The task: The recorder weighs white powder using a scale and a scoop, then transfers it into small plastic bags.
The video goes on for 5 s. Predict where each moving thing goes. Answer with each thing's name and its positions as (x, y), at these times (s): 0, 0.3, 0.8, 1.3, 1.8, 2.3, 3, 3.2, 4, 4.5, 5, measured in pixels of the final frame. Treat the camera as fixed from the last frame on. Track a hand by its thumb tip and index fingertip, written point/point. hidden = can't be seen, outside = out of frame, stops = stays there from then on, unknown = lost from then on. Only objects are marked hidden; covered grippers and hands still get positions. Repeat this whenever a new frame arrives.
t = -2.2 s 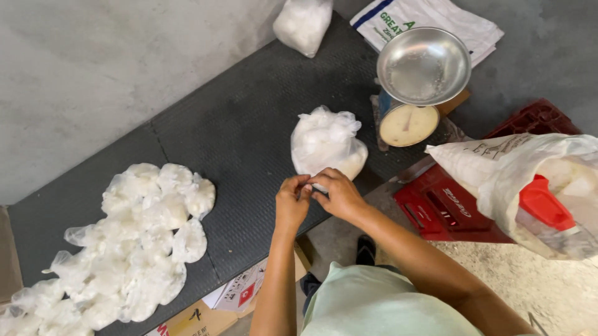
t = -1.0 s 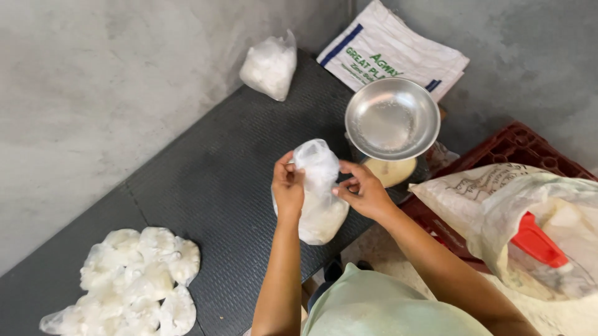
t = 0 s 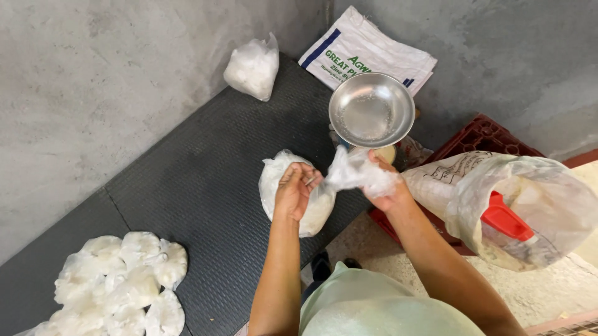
small clear plastic bag: (355, 174) (357, 172) (336, 175) (321, 189) (320, 183) (329, 181) (341, 138) (357, 122) (372, 106) (381, 114) (394, 124)
left hand: (298, 165)/(306, 171) (321, 176)/(316, 170) (303, 177)/(303, 175) (310, 181)/(308, 176) (307, 182)/(306, 177) (311, 192)/(307, 186) (323, 153)/(325, 139) (335, 130)/(341, 119) (360, 124)/(362, 100) (383, 137)/(374, 111) (430, 182)/(433, 162)
right hand: (374, 155)/(361, 150) (374, 156)/(371, 157) (359, 162)/(356, 164) (322, 194)/(326, 171) (341, 174)/(337, 169) (352, 163)/(345, 162) (350, 144)/(357, 113) (380, 133)/(373, 102) (400, 111)/(378, 93) (404, 126)/(391, 109) (453, 201)/(450, 186)

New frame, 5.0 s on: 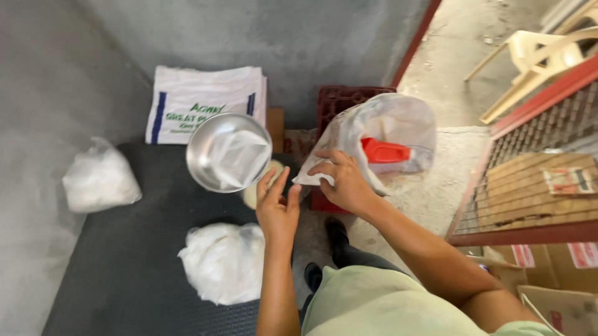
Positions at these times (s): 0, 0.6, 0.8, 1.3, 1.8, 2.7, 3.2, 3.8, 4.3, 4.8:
small clear plastic bag: (239, 157) (239, 157) (239, 157) (239, 157) (239, 157) (239, 157) (239, 157) (239, 157) (239, 157) (210, 165)
red plastic scoop: (385, 151) (385, 151) (385, 151) (385, 151) (363, 153) (377, 147) (369, 143) (394, 144) (379, 139) (239, 156)
open white woven sack: (378, 142) (376, 142) (369, 144) (352, 142) (371, 147) stops
left hand: (295, 184)/(284, 168) (363, 172)/(339, 154) (363, 168)/(325, 161) (320, 177)/(309, 174) (339, 161)/(317, 156) (351, 156)/(324, 146) (348, 155)/(322, 148) (350, 160)/(322, 152) (293, 169)/(270, 158) (227, 190)/(210, 177)
right hand: (324, 182)/(312, 174) (426, 143)/(433, 125) (418, 117)/(436, 100) (395, 88)/(394, 85) (376, 168)/(374, 146) (384, 155)/(392, 153) (374, 149)/(381, 144) (414, 149)/(418, 144) (405, 138)/(408, 136) (250, 159)/(244, 144)

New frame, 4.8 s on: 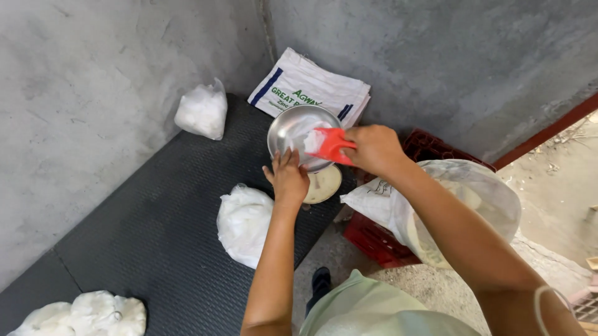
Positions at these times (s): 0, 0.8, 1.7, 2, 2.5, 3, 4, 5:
small clear plastic bag: (301, 142) (316, 140) (316, 140) (316, 140) (316, 140) (316, 140) (316, 140) (297, 146)
red plastic scoop: (335, 146) (390, 152) (580, 231) (513, 216) (476, 188) (483, 186) outside (293, 141)
left hand: (303, 169)/(295, 152) (361, 180)/(344, 152) (431, 207)/(405, 182) (418, 204)/(393, 184) (421, 197)/(404, 181) (423, 198)/(406, 182) (416, 203)/(403, 183) (301, 170)/(288, 149)
right hand: (343, 152)/(344, 138) (408, 168)/(415, 171) (501, 238)/(500, 242) (463, 229)/(463, 230) (441, 221)/(443, 219) (448, 216)/(450, 213) (513, 228)/(513, 222) (315, 149)/(325, 140)

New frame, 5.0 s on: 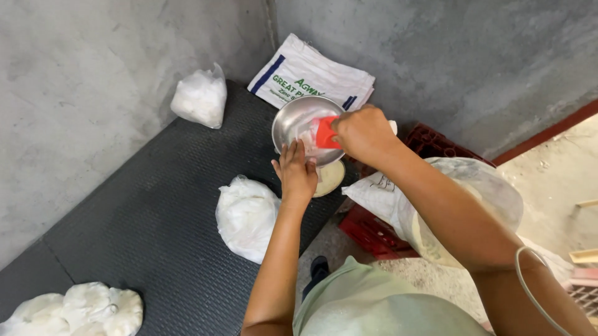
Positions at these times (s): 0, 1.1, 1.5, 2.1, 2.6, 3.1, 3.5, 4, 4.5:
small clear plastic bag: (308, 138) (324, 132) stops
red plastic scoop: (331, 133) (528, 212) (506, 246) (473, 211) (456, 198) (451, 192) (472, 207) (497, 211) (398, 153)
left hand: (312, 163)/(299, 141) (442, 208)/(425, 178) (425, 191)/(405, 178) (421, 192)/(405, 169) (430, 186)/(414, 164) (428, 190)/(413, 168) (427, 197)/(410, 172) (422, 201)/(408, 175) (336, 175)/(337, 166)
right hand: (333, 142)/(343, 133) (551, 227)/(551, 232) (520, 253)/(524, 257) (476, 221)/(485, 221) (460, 206)/(467, 210) (453, 201)/(461, 204) (481, 223)/(488, 217) (519, 232)/(523, 227) (416, 163)/(424, 149)

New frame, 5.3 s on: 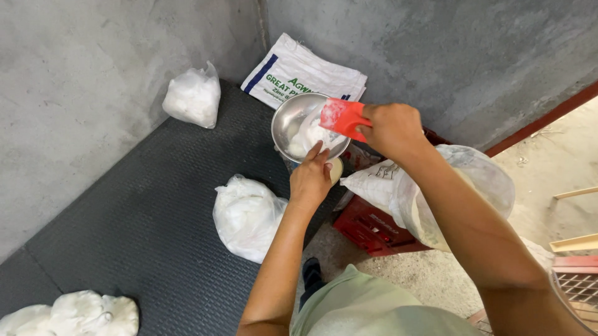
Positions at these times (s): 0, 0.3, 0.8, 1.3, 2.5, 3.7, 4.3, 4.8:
red plastic scoop: (346, 119) (412, 153) (516, 215) (451, 200) (480, 194) (439, 181) (460, 190) (490, 195)
open white woven sack: (444, 196) (444, 196) (444, 196) (444, 196) (438, 182) (456, 192) (454, 195) (445, 190)
left hand: (328, 167)/(327, 152) (378, 188)/(378, 172) (462, 212)/(458, 192) (432, 216)/(410, 206) (412, 215)/(418, 233) (446, 142)/(439, 142) (447, 154)/(442, 142) (438, 185)/(431, 170)
right hand: (360, 128)/(369, 121) (429, 162)/(434, 161) (540, 219)/(536, 223) (461, 195)/(459, 200) (492, 203)/(497, 204) (441, 191)/(446, 192) (467, 205)/(473, 205) (508, 216)/(511, 213)

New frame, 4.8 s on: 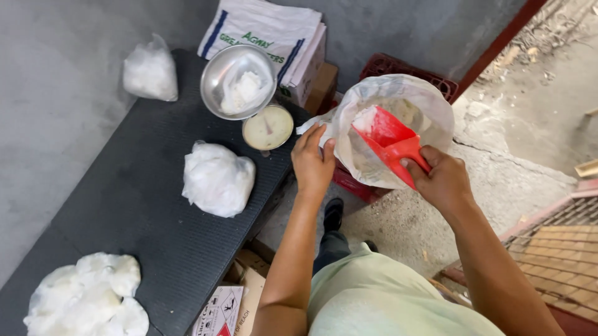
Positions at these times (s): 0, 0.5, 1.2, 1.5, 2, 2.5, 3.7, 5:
small clear plastic bag: (245, 90) (245, 90) (234, 104) (235, 102) (246, 97) stops
red plastic scoop: (391, 143) (295, 120) (247, 95) (251, 86) (403, 122) (410, 166) (378, 141) (379, 128)
left hand: (332, 141)/(324, 126) (241, 141)/(228, 125) (233, 119)/(219, 102) (237, 120)/(215, 101) (329, 141)/(308, 118) (343, 146)/(331, 133) (345, 138)/(337, 126) (346, 139)/(338, 126)
right hand: (406, 163)/(414, 159) (312, 136)/(324, 128) (258, 102)/(260, 99) (266, 101)/(274, 92) (421, 137)/(427, 143) (417, 173)/(426, 178) (384, 146)/(391, 152) (386, 133)/(393, 138)

